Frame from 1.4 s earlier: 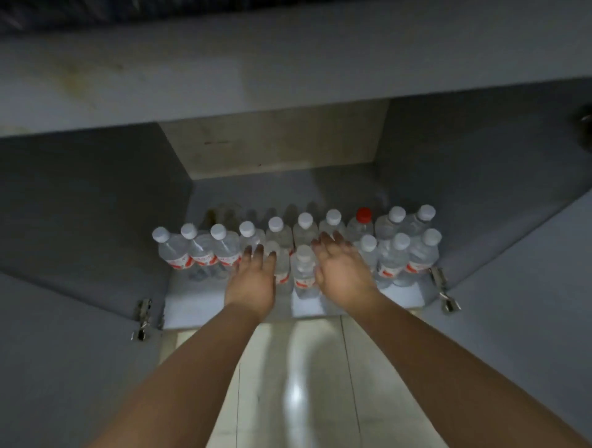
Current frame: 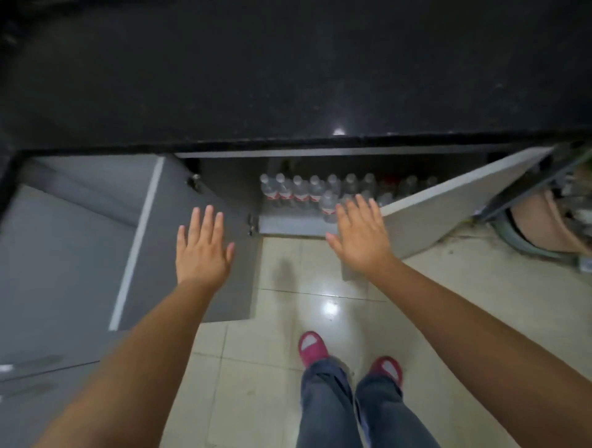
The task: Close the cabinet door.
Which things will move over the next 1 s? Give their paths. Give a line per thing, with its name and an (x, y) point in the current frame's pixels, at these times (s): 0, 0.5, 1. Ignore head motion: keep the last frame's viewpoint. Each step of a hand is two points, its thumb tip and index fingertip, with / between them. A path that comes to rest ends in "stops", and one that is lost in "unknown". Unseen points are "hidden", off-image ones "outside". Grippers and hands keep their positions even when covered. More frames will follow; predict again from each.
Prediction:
gray cabinet door: (185, 245) (185, 245) (238, 195)
gray cabinet door: (437, 212) (407, 209) (429, 199)
left hand: (231, 238)/(214, 206) (184, 259)/(156, 229) (274, 221)/(268, 184)
right hand: (323, 229)/(336, 199) (313, 211)/(335, 185) (352, 229)/(344, 194)

